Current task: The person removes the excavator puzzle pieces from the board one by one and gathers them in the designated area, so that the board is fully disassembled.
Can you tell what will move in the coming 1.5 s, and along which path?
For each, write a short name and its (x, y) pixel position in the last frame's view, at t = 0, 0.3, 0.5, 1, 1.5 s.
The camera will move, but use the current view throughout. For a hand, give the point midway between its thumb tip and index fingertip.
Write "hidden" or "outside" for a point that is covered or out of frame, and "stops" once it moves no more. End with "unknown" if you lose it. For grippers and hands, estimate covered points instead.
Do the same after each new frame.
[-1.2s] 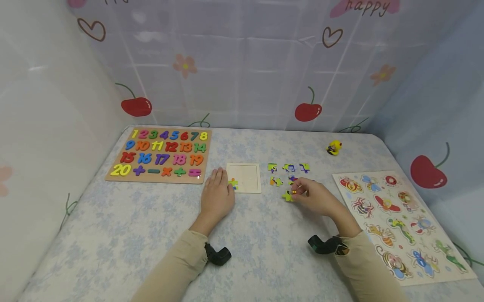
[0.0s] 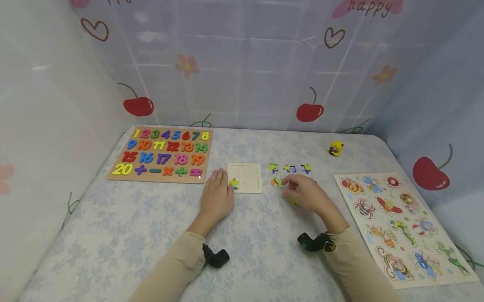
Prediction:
right hand: (283, 189) (265, 185) (253, 183) (237, 184) (235, 183)

